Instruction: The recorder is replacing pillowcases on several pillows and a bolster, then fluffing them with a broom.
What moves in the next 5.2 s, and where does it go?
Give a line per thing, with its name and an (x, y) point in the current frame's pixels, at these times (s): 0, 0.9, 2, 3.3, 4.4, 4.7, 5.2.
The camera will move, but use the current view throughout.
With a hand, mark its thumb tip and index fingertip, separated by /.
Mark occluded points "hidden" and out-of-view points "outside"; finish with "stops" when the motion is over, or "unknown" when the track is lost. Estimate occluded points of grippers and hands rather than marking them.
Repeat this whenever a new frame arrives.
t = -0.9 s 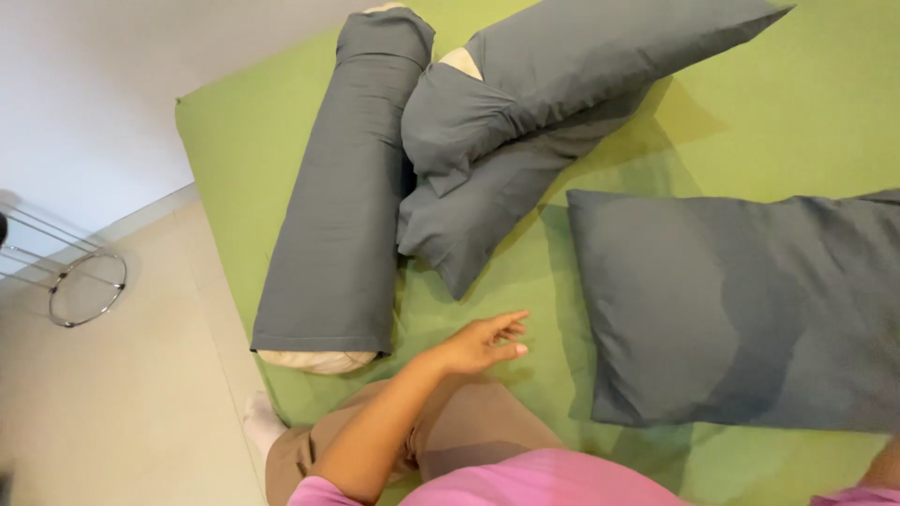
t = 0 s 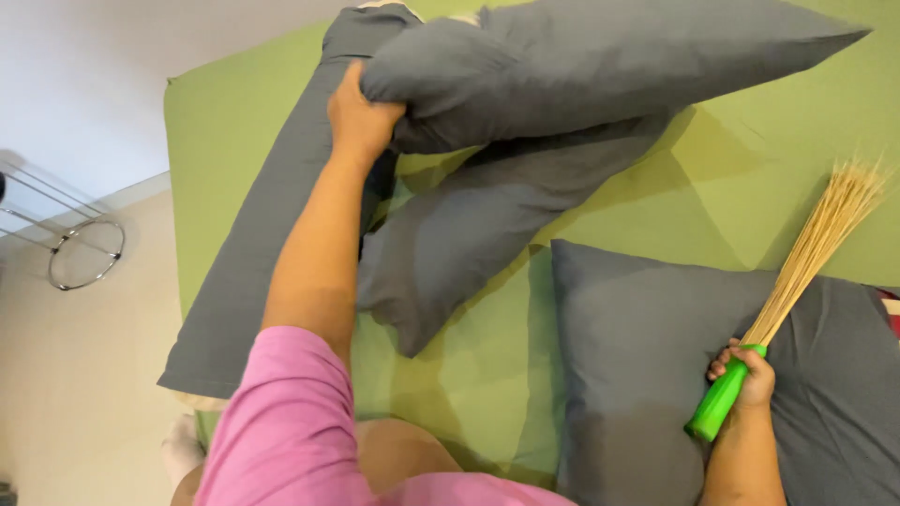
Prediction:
gray pillow with cream insert: (598, 67) (454, 295) (350, 278) (372, 272) (401, 270) (398, 262) (411, 231)
stick broom with green handle: (785, 295) hidden (551, 294) (447, 215) (522, 240) (509, 249) (651, 247)
left hand: (400, 108)/(374, 82) (271, 411)/(234, 373) (236, 424)/(182, 404) (297, 283)/(294, 271) (241, 385)/(251, 367) (250, 393)/(267, 377) (179, 358)/(151, 325)

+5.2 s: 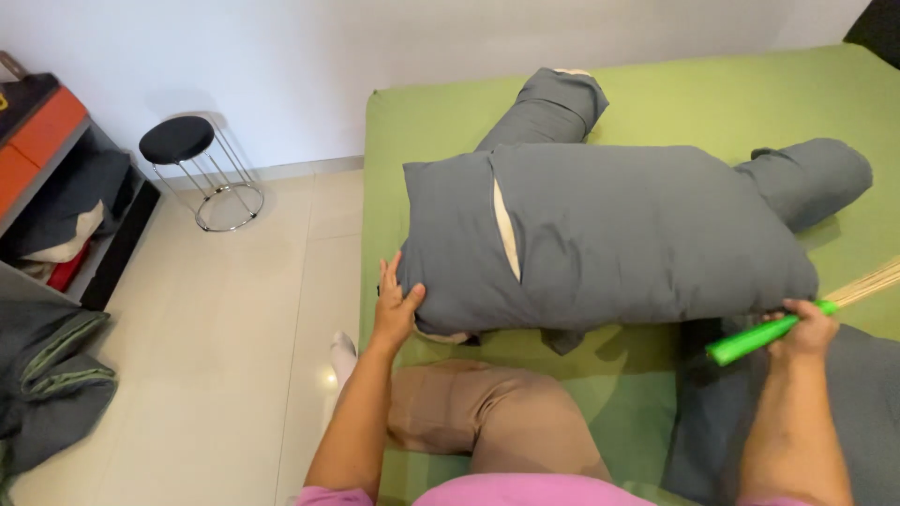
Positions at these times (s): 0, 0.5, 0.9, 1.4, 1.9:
gray pillow with cream insert: (605, 236) (611, 246) (514, 218) (494, 232) (499, 238)
stick broom with green handle: (837, 299) (852, 229) (480, 226) (640, 205) (594, 203)
left hand: (423, 283)/(400, 253) (315, 222)/(356, 200) (428, 301)/(372, 273) (418, 304)/(369, 273) (410, 308)/(365, 276)
right hand: (794, 297)/(798, 299) (830, 101)/(835, 99) (572, 301)/(574, 270) (663, 304)/(685, 281) (646, 284)/(658, 265)

